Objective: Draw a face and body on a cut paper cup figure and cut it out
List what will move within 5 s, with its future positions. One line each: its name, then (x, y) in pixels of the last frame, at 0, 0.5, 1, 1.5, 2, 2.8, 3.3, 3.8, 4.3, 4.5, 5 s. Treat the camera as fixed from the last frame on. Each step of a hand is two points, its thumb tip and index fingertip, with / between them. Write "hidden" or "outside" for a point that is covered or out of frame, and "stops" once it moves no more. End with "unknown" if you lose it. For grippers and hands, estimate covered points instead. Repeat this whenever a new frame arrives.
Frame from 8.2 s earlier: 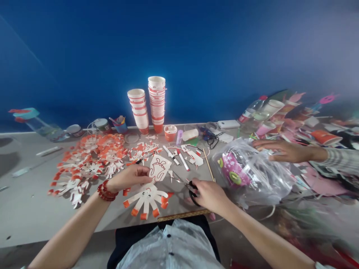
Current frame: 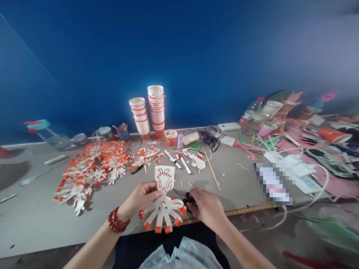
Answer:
red and white paper cup figure: (164, 202) (164, 204) (170, 215) (173, 218) (174, 217) (179, 213) (180, 212) (181, 213) (182, 215) (183, 214) (180, 217)
black-handled scissors: (186, 199) (216, 223) (216, 226) (220, 226) (222, 224) (220, 231) (217, 231) (217, 227) (218, 226) (218, 225) (227, 225)
left hand: (166, 192)/(163, 195) (166, 192)/(164, 197) (175, 203)/(169, 207) (180, 208)/(171, 210) (183, 209)/(174, 211) (179, 199)/(178, 205) (177, 202)/(180, 204) (177, 201)/(180, 206) (179, 201)/(180, 205) (179, 202)/(181, 205) (180, 205)/(181, 209)
right hand: (191, 202)/(190, 198) (218, 235)/(220, 228) (223, 243)/(225, 234) (221, 240)/(229, 234) (222, 240)/(231, 228) (216, 247)/(233, 233) (210, 237)/(228, 232) (213, 227)/(227, 231) (213, 231)/(227, 229) (217, 231)/(227, 227) (225, 241)/(237, 227)

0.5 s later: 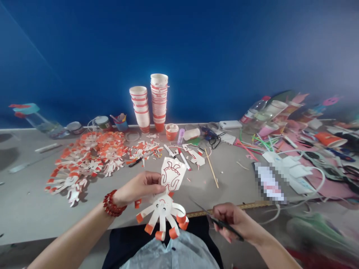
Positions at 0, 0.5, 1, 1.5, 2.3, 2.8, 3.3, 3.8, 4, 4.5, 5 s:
red and white paper cup figure: (165, 202) (171, 213) (174, 216) (176, 216) (180, 211) (181, 210) (182, 210) (183, 213) (184, 212) (181, 215) (178, 218)
black-handled scissors: (215, 220) (216, 224) (220, 224) (222, 222) (219, 229) (215, 229) (215, 224) (217, 223) (217, 222) (227, 223) (230, 227)
left hand: (168, 189)/(165, 194) (176, 201)/(170, 204) (182, 206)/(172, 208) (185, 208)/(175, 208) (180, 197)/(179, 202) (178, 200)/(181, 201) (179, 199)/(180, 203) (180, 199)/(181, 202) (181, 200)/(182, 203) (181, 203)/(181, 207) (187, 206)/(179, 211)
right hand: (218, 234)/(220, 226) (224, 243)/(224, 232) (221, 239)/(229, 232) (222, 238)/(231, 227) (216, 245)/(232, 231) (209, 234)/(228, 230) (213, 224)/(226, 229) (211, 228)/(227, 227) (215, 228)/(226, 225) (224, 239)/(236, 225) (235, 239)/(247, 241)

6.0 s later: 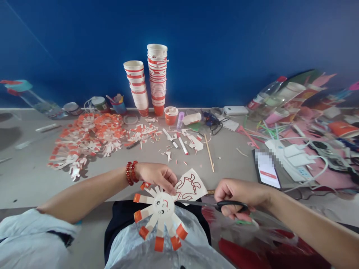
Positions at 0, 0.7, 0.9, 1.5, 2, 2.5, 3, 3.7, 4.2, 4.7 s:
red and white paper cup figure: (167, 205) (165, 209) (164, 209) (160, 208) stops
black-handled scissors: (215, 205) (210, 204) (210, 204) (206, 204) (206, 205) (207, 205) (206, 203) stops
left hand: (178, 198)/(170, 196) (176, 205)/(166, 200) (174, 206)/(167, 201) (170, 205)/(167, 204) (174, 208)/(163, 202) (172, 206)/(164, 203) (172, 207)/(163, 201) (172, 207)/(166, 204) (175, 206)/(163, 201) (172, 205)/(165, 206)
right hand: (219, 215)/(231, 217) (215, 213)/(227, 213) (214, 213)/(224, 212) (211, 218)/(222, 208) (210, 219)/(221, 210) (212, 218)/(223, 210) (212, 212)/(222, 208) (211, 212)/(223, 207) (212, 210)/(222, 205) (211, 217)/(224, 202)

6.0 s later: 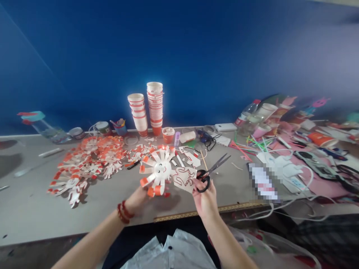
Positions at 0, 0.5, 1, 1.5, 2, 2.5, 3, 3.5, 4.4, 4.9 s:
red and white paper cup figure: (166, 172) (150, 166) (148, 171) (147, 171) (148, 171) (149, 170) (150, 168) (157, 167) (165, 165) (169, 165)
black-handled scissors: (208, 173) (184, 186) (174, 200) (173, 198) (175, 199) (177, 200) (181, 202) (189, 205) (193, 207) (192, 209)
right hand: (193, 178)/(197, 176) (175, 193)/(178, 195) (170, 202)/(172, 205) (169, 200)/(175, 207) (170, 201)/(177, 209) (169, 203)/(178, 211) (176, 205)/(185, 214) (183, 214)/(195, 217) (190, 217)/(202, 219) (189, 219)/(203, 219)

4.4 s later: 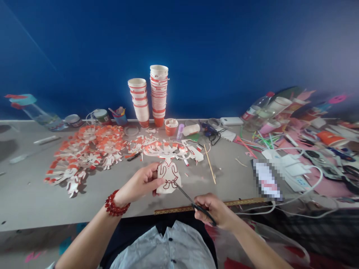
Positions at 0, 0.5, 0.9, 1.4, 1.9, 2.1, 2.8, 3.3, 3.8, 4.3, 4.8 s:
red and white paper cup figure: (168, 161) (172, 161) (173, 161) (174, 162) (173, 162) (173, 162) (170, 163) (168, 162) (163, 162) (161, 163) (156, 167)
left hand: (166, 178)/(168, 175) (166, 178)/(168, 176) (166, 177)/(169, 174) (167, 179)/(171, 174) (166, 179)/(168, 175) (167, 179)/(168, 176) (163, 180)/(165, 175) (164, 181)/(166, 176) (163, 183)/(163, 179) (163, 182)/(162, 180) (165, 184)/(165, 176)
right hand: (192, 215)/(204, 217) (192, 218)/(205, 217) (189, 218)/(207, 216) (192, 219)/(205, 213) (190, 219)/(202, 215) (190, 217)/(204, 213) (196, 222)/(206, 225) (195, 223)/(204, 222) (192, 219)/(202, 217) (187, 219)/(200, 218) (193, 225)/(192, 226)

